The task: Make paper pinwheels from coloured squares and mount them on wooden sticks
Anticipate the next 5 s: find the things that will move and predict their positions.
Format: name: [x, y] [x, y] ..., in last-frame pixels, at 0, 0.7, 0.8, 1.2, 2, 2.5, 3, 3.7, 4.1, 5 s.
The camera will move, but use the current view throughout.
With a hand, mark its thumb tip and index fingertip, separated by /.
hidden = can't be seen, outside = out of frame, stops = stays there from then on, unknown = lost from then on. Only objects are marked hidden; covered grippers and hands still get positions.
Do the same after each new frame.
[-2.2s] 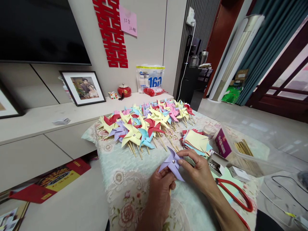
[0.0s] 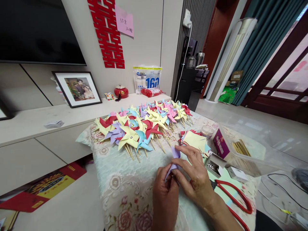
purple paper pinwheel on a stick: [174, 163] [168, 160] [165, 159] [169, 161] [157, 153] [172, 115] [164, 117] stops
left hand: [177, 175]/[177, 167] [175, 171]/[167, 162] [172, 170]/[164, 158] [175, 172]/[167, 161] [164, 163]/[156, 150] [175, 172]/[172, 163] [176, 173]/[174, 166] [176, 173]/[174, 166] [177, 174]/[176, 167] [178, 174]/[179, 167]
right hand: [178, 167]/[172, 162] [183, 155]/[181, 158] [181, 156]/[181, 160] [177, 160]/[177, 163] [167, 177]/[171, 180] [178, 135]/[179, 137] [172, 134]/[174, 131] [179, 134]/[178, 134] [200, 134]/[197, 134] [196, 147]/[194, 145]

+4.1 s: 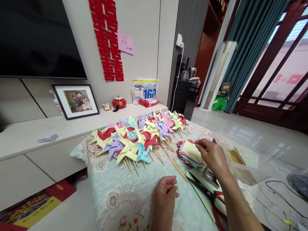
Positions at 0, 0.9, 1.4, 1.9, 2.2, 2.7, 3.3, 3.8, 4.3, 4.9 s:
yellow paper square: [192, 151] [192, 151] [192, 151] [193, 149] [193, 148] [198, 145] [197, 138] [179, 217] outside outside
left hand: [177, 187]/[176, 179] [179, 187]/[179, 180] [178, 188]/[179, 180] [178, 189]/[179, 180] [178, 189]/[179, 180] [178, 189]/[179, 181] [179, 189]/[179, 181] [156, 211]/[152, 192] outside outside/[164, 215]
right hand: [197, 145]/[194, 145] [195, 157]/[192, 155] [195, 154]/[194, 158] [194, 155]/[192, 154] [196, 154]/[193, 156] [201, 148]/[200, 148] [207, 143]/[206, 145] [196, 205]/[189, 205] outside outside/[177, 208]

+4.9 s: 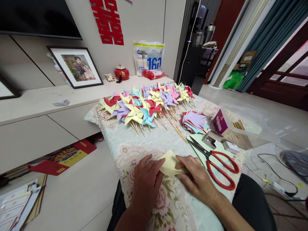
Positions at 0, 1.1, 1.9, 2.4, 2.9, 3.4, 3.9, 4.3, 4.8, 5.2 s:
yellow paper square: [170, 164] [168, 161] [166, 161] [167, 161] [168, 162] [168, 162] [176, 161] [175, 163] [170, 165] [173, 169]
left hand: [157, 171]/[165, 161] [159, 162]/[161, 154] [169, 184]/[173, 169] [171, 186]/[174, 170] [171, 185]/[173, 170] [170, 186]/[172, 170] [166, 185]/[171, 168] [171, 181]/[173, 165] [170, 176]/[171, 172] [173, 176]/[174, 173]
right hand: [181, 174]/[176, 156] [180, 169]/[174, 160] [175, 174]/[170, 170] [180, 176]/[175, 171] [186, 174]/[179, 167] [181, 167]/[179, 153] [186, 169]/[186, 155] [185, 176]/[186, 159] [186, 178]/[184, 164] [182, 178]/[182, 182]

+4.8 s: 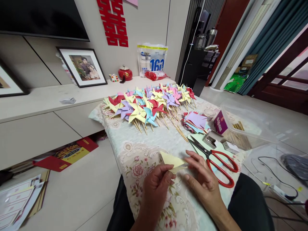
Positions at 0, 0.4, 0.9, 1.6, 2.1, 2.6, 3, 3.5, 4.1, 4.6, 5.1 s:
yellow paper square: [171, 161] [175, 165] [175, 167] [178, 170] [180, 174] [180, 171] [182, 173] [182, 172] [181, 171] [177, 165] [177, 165]
left hand: [171, 172]/[172, 168] [174, 172]/[175, 169] [172, 173]/[168, 156] [172, 175]/[174, 161] [174, 176]/[173, 158] [175, 171]/[176, 174] [176, 172]/[178, 172] [175, 170]/[176, 175] [174, 174]/[179, 164] [173, 167]/[172, 162] [176, 170]/[174, 171]
right hand: [187, 174]/[185, 161] [183, 173]/[183, 178] [182, 173]/[183, 177] [181, 170]/[183, 178] [180, 168]/[183, 172] [185, 168]/[185, 169] [187, 166]/[186, 167] [186, 168]/[184, 165] [182, 168]/[183, 170] [187, 170]/[183, 172] [190, 165]/[181, 172]

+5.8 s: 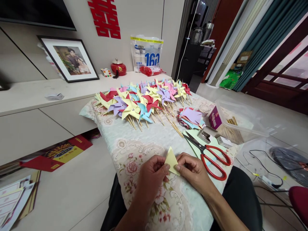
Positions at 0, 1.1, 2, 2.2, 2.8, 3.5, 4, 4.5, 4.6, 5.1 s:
yellow paper square: [171, 162] [181, 169] [181, 170] [180, 170] [181, 171] stops
left hand: [171, 165]/[169, 164] [178, 172]/[175, 168] [176, 172]/[174, 177] [175, 172]/[174, 176] [175, 171]/[176, 178] [177, 171]/[176, 176] [174, 170]/[173, 176] [176, 171]/[175, 178] stops
right hand: [175, 165]/[179, 172] [179, 163]/[182, 167] [180, 164]/[182, 166] [180, 165]/[181, 168] [178, 168]/[179, 168] [179, 164]/[181, 167] [181, 163]/[182, 166] [178, 167]/[179, 169] [178, 167]/[179, 169] [182, 164]/[180, 164]

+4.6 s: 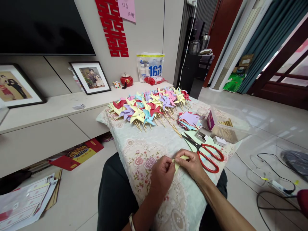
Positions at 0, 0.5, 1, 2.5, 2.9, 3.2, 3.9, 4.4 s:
yellow paper square: [177, 163] [177, 163] [177, 163] [168, 159] [169, 159] [167, 160] [162, 158] [160, 156]
left hand: [174, 163]/[173, 168] [173, 163]/[173, 169] [172, 164]/[172, 169] [163, 161]/[164, 164] [161, 162]/[162, 165] [167, 162]/[166, 163] [166, 158]/[165, 161] [163, 157]/[160, 158]
right hand: [175, 159]/[176, 161] [178, 156]/[177, 157] [177, 157]/[177, 158] [171, 154]/[172, 159] [172, 156]/[173, 162] [172, 158]/[173, 164] [169, 164]/[172, 172] [212, 154]/[209, 152]

